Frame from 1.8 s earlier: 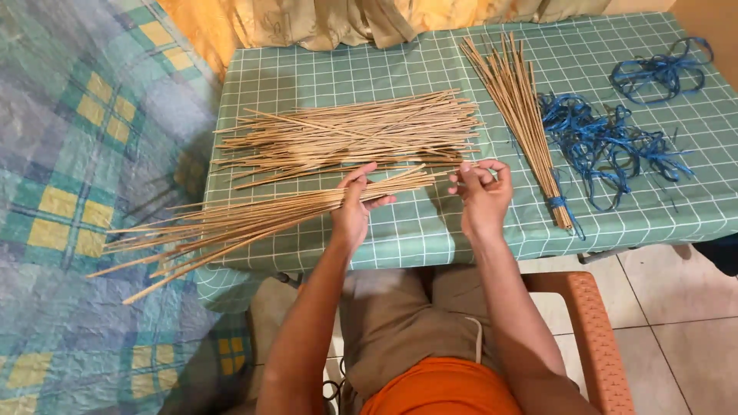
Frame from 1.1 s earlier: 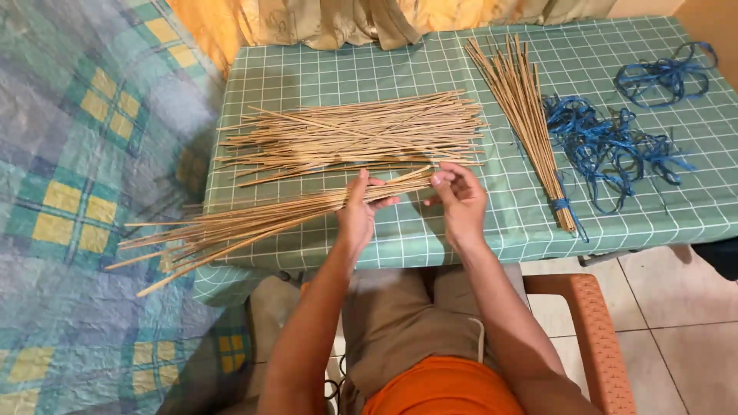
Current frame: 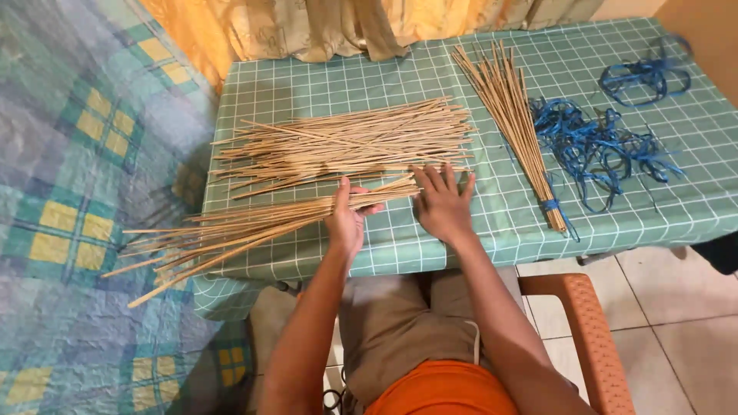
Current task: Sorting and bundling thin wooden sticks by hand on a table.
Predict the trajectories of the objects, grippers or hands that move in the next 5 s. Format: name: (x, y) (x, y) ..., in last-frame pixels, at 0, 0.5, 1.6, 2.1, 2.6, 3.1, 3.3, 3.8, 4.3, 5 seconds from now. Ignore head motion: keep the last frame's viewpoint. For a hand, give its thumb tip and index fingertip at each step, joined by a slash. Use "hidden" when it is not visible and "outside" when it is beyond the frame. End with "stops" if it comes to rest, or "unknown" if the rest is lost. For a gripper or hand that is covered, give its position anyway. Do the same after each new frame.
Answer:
left hand: (340, 180)/(363, 193) (351, 182)/(371, 195) (389, 202)/(393, 184) (375, 188)/(377, 174) (361, 182)/(367, 170) (357, 181)/(370, 187) (363, 183)/(372, 190) (357, 181)/(369, 187) (370, 189)/(392, 198) (372, 195)/(381, 172)
right hand: (416, 198)/(414, 172) (438, 206)/(433, 191) (435, 197)/(429, 201) (454, 176)/(455, 168) (461, 192)/(460, 165) (443, 200)/(431, 173) (452, 195)/(459, 154) (421, 213)/(421, 166) (415, 191)/(391, 191) (424, 203)/(424, 168)

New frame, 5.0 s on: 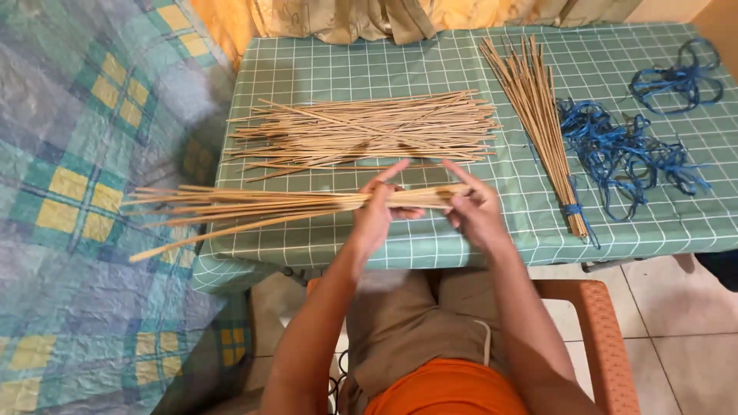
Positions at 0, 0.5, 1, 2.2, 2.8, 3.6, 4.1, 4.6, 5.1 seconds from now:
untied bunch of thin wooden sticks: (302, 204) (285, 198) (285, 197) (282, 203) (291, 212) (328, 198) (299, 196) (299, 192) (298, 204)
left hand: (394, 185)/(405, 162) (384, 184)/(395, 161) (387, 182)/(402, 169) (362, 173)/(376, 172) (369, 167)/(390, 170) (395, 175)/(391, 155) (384, 183)/(388, 158) (402, 187)/(402, 157) (393, 172)/(411, 172)
right hand: (450, 197)/(450, 161) (456, 155)/(451, 132) (506, 144)/(489, 139) (460, 187)/(468, 153) (431, 193)/(455, 145) (434, 179)/(420, 184) (467, 191)/(467, 184) (494, 180)/(496, 175) (471, 180)/(467, 173)

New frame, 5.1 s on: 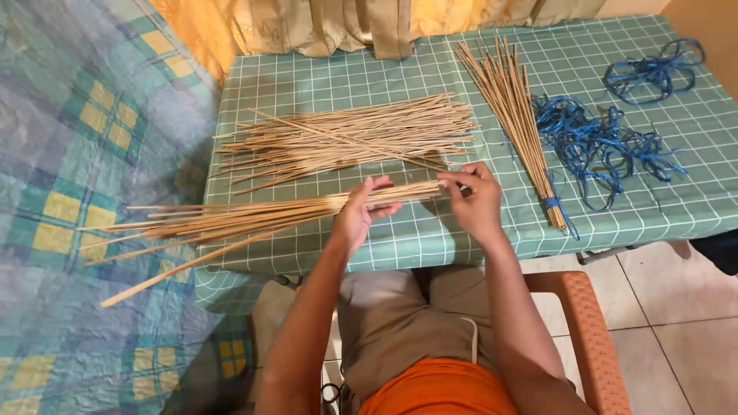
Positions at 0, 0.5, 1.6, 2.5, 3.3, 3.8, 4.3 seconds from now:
untied bunch of thin wooden sticks: (279, 214) (281, 226) (296, 209) (276, 209) (281, 206) (292, 199) (278, 215)
few thin wooden sticks: hidden hidden hidden (349, 150) (362, 145) (311, 187) hidden
left hand: (369, 178)/(388, 177) (358, 180)/(369, 178) (372, 193)/(382, 175) (360, 188)/(366, 170) (367, 190)/(380, 175) (372, 182)/(377, 174) (351, 176)/(364, 170)
right hand: (445, 181)/(440, 175) (415, 205)/(410, 189) (406, 194)/(397, 190) (461, 164)/(453, 150) (492, 125)/(478, 130) (455, 194)/(444, 175) (452, 169)/(462, 148)

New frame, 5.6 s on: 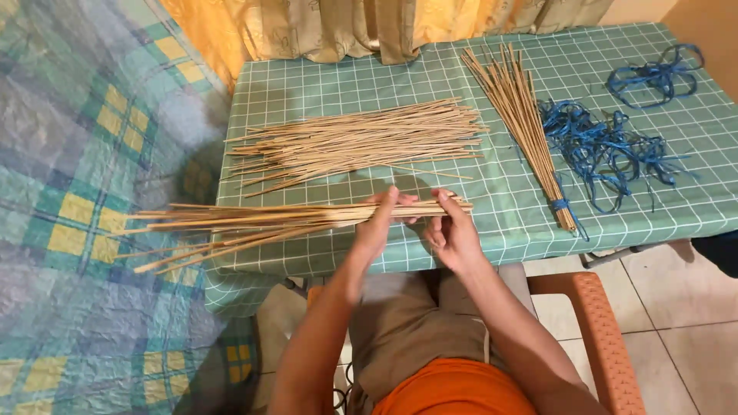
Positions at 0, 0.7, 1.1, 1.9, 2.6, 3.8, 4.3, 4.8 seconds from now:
untied bunch of thin wooden sticks: (302, 219) (300, 215) (302, 209) (295, 216) (294, 229) (318, 202) (315, 202) (348, 205)
left hand: (395, 188)/(410, 202) (376, 188)/(386, 175) (383, 192)/(390, 174) (386, 185)/(393, 177) (381, 191)/(390, 185) (338, 171)/(355, 191) (364, 175)/(356, 154) (385, 191)/(398, 185)
right hand: (441, 194)/(432, 188) (456, 171)/(460, 158) (457, 179)/(455, 181) (460, 177)/(466, 163) (411, 222)/(398, 198) (416, 193)/(403, 205) (431, 188)/(413, 202) (441, 186)/(430, 191)

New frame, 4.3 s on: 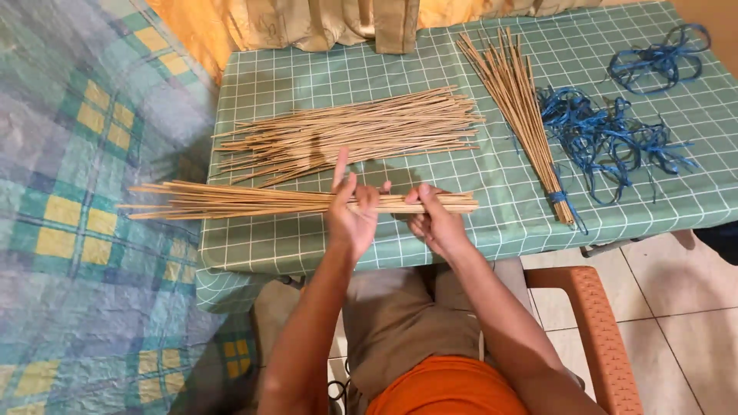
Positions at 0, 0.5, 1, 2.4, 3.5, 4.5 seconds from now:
untied bunch of thin wooden sticks: (304, 202) (339, 203) (308, 203) (291, 209) (295, 208) (289, 210)
left hand: (354, 173)/(346, 150) (378, 188)/(391, 181) (365, 184)/(377, 183) (356, 180)/(365, 180) (345, 177)/(364, 181) (357, 176)/(357, 157)
right hand: (425, 184)/(407, 199) (435, 183)/(424, 187) (438, 147)/(430, 137) (473, 179)/(497, 134) (467, 179)/(505, 126) (491, 135)/(479, 134)

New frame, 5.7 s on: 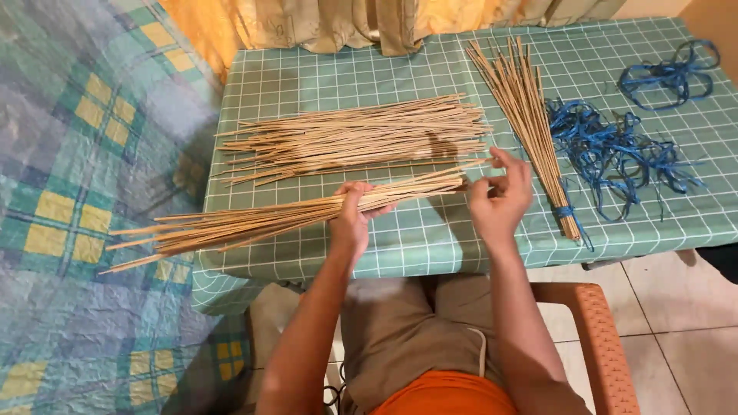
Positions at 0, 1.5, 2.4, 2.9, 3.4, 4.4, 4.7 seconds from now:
untied bunch of thin wooden sticks: (291, 214) (317, 213) (316, 209) (291, 209) (291, 208) (277, 212) (276, 213)
left hand: (362, 184)/(368, 190) (371, 192)/(383, 203) (385, 194)/(397, 189) (366, 190)/(376, 185) (368, 189)/(378, 183) (376, 185)/(384, 182) (353, 176)/(369, 177)
right hand: (488, 181)/(495, 149) (441, 189)/(416, 200) (409, 240)/(401, 191) (446, 162)/(442, 156) (456, 161)/(451, 156) (423, 185)/(409, 186) (465, 178)/(486, 136)

